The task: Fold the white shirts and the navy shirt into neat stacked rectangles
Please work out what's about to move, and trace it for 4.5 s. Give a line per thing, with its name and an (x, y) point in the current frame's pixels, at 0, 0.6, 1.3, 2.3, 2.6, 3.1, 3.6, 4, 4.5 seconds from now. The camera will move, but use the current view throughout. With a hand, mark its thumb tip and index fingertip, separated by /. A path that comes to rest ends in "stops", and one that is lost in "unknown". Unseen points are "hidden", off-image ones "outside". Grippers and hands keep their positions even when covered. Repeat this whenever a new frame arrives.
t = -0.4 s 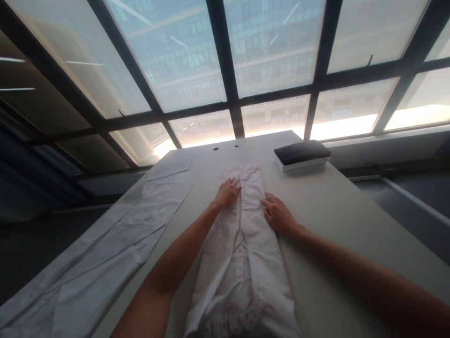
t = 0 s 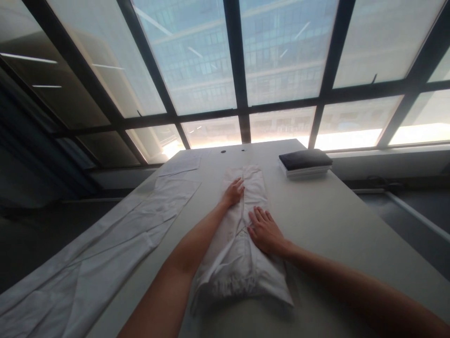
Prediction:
white long-sleeved shirt: (243, 214) (231, 202) (229, 200) (229, 201) (228, 200) stops
left hand: (244, 187)/(244, 181) (224, 219)/(223, 208) (230, 225)/(232, 216) (224, 220)/(228, 209) (216, 215)/(219, 200) (191, 214)/(193, 196) (185, 218)/(189, 208) (215, 215)/(216, 206) (216, 216)/(217, 207)
right hand: (249, 227)/(249, 212) (238, 211)/(238, 198) (238, 210)/(235, 201) (235, 210)/(235, 205) (236, 209)/(235, 206) (236, 209)/(233, 203) (234, 210)/(233, 204) (239, 208)/(233, 201) (239, 208)/(234, 198)

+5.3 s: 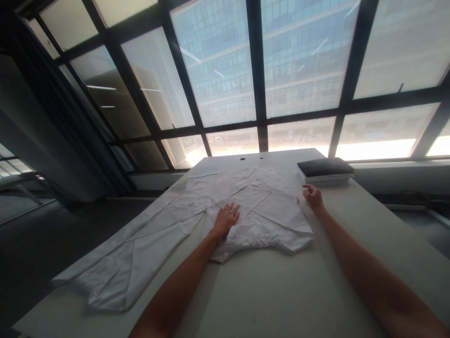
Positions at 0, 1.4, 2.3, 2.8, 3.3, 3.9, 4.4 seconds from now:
white long-sleeved shirt: (249, 200) (250, 200) (250, 203) (251, 204) (252, 204) (251, 208) (257, 212)
left hand: (238, 214)/(238, 206) (251, 226)/(250, 223) (261, 253)/(266, 257) (244, 243)/(249, 245) (248, 254)/(253, 235) (250, 230)/(255, 221) (267, 188)/(261, 181)
right hand: (304, 192)/(301, 187) (278, 204)/(281, 195) (262, 221)/(259, 211) (271, 268)/(259, 246) (275, 245)/(265, 230) (272, 258)/(267, 249) (274, 249)/(271, 248)

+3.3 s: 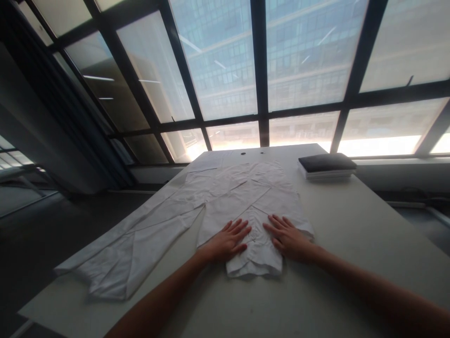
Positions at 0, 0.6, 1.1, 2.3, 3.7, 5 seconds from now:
white long-sleeved shirt: (251, 199) (251, 203) (256, 207) (250, 203) (245, 206) (247, 202)
left hand: (246, 247)/(252, 229) (249, 224)/(255, 215) (267, 183)/(261, 176) (159, 194)/(157, 190) (216, 219)/(216, 209) (243, 211)/(235, 200)
right hand: (273, 239)/(264, 224) (270, 252)/(266, 243) (272, 243)/(269, 242) (275, 244)/(268, 243) (275, 243)/(266, 239) (281, 166)/(278, 167)

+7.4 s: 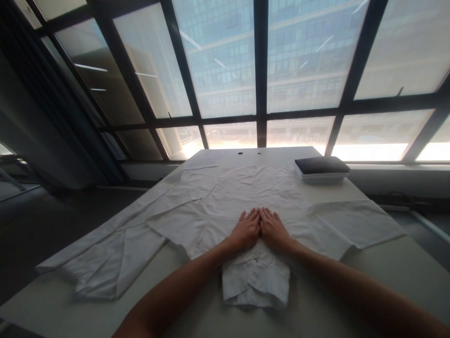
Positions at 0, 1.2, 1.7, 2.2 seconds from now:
right hand: (262, 222)/(260, 210) (261, 223)/(261, 211) (260, 221)/(262, 209) (268, 218)/(269, 206)

